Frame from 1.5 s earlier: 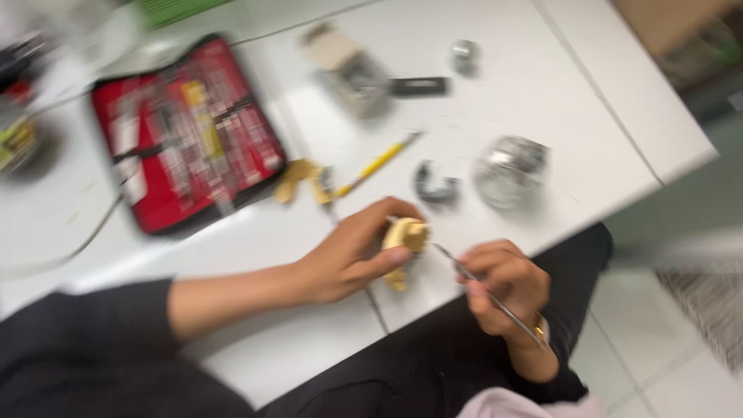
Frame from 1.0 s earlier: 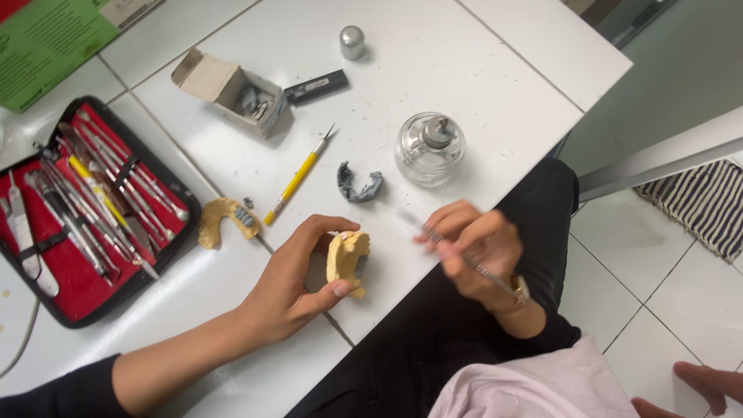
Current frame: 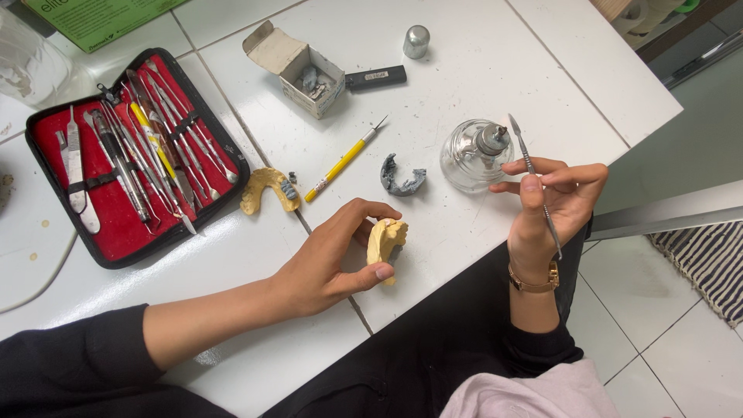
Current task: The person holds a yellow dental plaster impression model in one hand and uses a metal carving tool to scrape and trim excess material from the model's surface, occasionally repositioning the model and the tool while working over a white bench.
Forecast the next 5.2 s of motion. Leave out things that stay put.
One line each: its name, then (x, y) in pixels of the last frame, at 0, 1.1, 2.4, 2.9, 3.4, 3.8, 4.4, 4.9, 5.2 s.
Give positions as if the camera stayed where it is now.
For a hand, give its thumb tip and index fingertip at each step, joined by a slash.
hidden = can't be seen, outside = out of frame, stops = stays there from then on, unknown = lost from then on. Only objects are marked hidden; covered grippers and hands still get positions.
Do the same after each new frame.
metal carving tool: (535, 186) (545, 174) (468, 298) (469, 297) (468, 297) (473, 297) (474, 298) (467, 294) (468, 294)
left hand: (392, 270)/(392, 218) (392, 273)/(398, 213) (394, 288)/(400, 217) stops
right hand: (531, 177)/(557, 172) (577, 165)/(558, 174) (437, 287)/(460, 287) (439, 287)/(462, 287) (438, 286)/(461, 286) (441, 287)/(464, 287) (442, 285)/(464, 286) (438, 281)/(460, 282) (438, 279)/(461, 282)

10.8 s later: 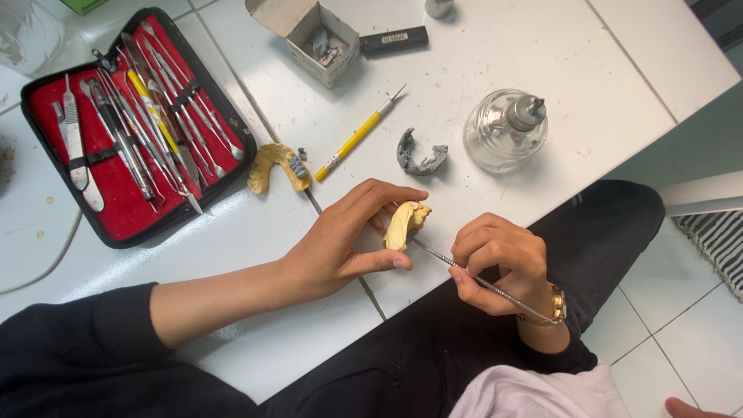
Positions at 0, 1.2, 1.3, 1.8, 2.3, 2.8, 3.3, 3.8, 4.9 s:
metal carving tool: (483, 282) (490, 273) (488, 272) (485, 272) (485, 273) (534, 242) (578, 172) (571, 168) (575, 176)
left hand: (411, 271)/(419, 194) (417, 266)/(423, 192) (416, 266)/(422, 193) (415, 264)/(421, 191) (416, 263)/(422, 190) (416, 258)/(420, 189) stops
right hand: (453, 266)/(475, 270) (461, 259)/(481, 266) (463, 256)/(482, 263) (455, 255)/(478, 263) (455, 257)/(476, 263) (518, 225)/(543, 222) (563, 153)/(589, 158) (563, 147)/(588, 159) (570, 155)/(590, 158)

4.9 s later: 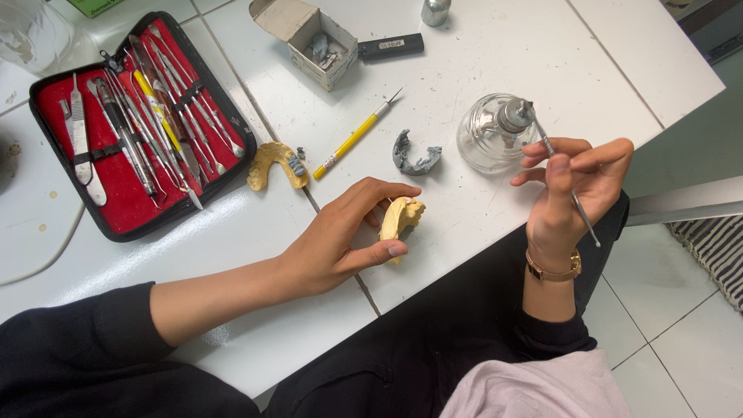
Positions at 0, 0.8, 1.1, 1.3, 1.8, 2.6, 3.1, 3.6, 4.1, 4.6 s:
metal carving tool: (563, 176) (473, 283) (471, 284) (472, 283) (472, 284) (471, 280) (473, 280) (471, 282) stops
right hand: (558, 156)/(577, 160) (442, 263)/(463, 269) (440, 263)/(459, 268) (438, 264)/(459, 267) (438, 265)/(458, 268) (439, 260)/(460, 266) (442, 259)/(460, 265) (440, 261)/(459, 266) stops

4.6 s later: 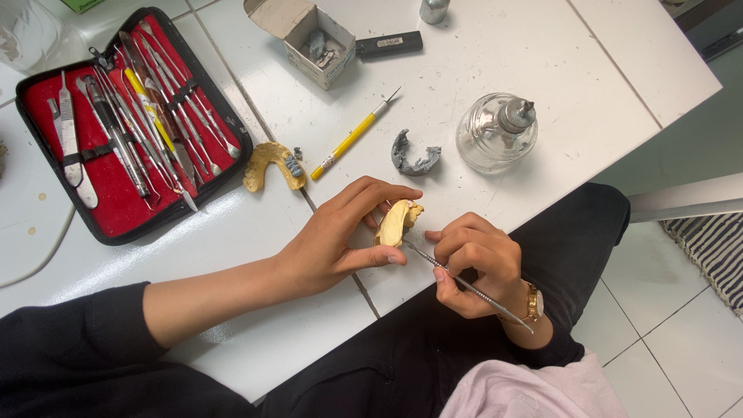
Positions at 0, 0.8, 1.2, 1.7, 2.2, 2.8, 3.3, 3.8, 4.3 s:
metal carving tool: (469, 287) (470, 283) (470, 284) (469, 283) (470, 282) (468, 282) (481, 278) (575, 179) (567, 171)
left hand: (406, 267)/(415, 195) (407, 266)/(416, 194) (407, 266)/(416, 194) (407, 268)/(414, 195) (407, 268)/(414, 194) (408, 266)/(414, 195) (407, 262)/(413, 194) (407, 259)/(403, 185) (406, 269)/(389, 190)
right hand: (438, 265)/(455, 269) (438, 261)/(458, 268) (441, 261)/(458, 267) (440, 260)/(457, 267) (439, 261)/(455, 266) (439, 259)/(457, 267) (458, 257)/(470, 262) (570, 158)/(591, 162) (553, 151)/(574, 157)

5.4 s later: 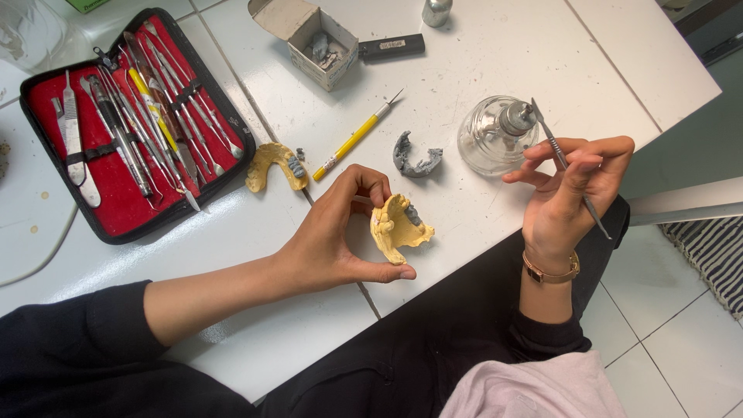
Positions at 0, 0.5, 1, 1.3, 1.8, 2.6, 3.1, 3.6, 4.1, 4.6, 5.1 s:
metal carving tool: (570, 170) (570, 171) (566, 161) (487, 242) (469, 234) (468, 234) (478, 230) (476, 230) (478, 230) (484, 233) (525, 243)
right hand: (589, 162)/(576, 154) (567, 156)/(578, 154) (556, 151)/(575, 154) (467, 214)/(487, 224) (450, 212)/(467, 222) (448, 212)/(466, 221) (456, 209)/(477, 218) (457, 209)/(475, 219) (456, 208)/(475, 219) (464, 209)/(484, 216) (499, 201)/(524, 205)

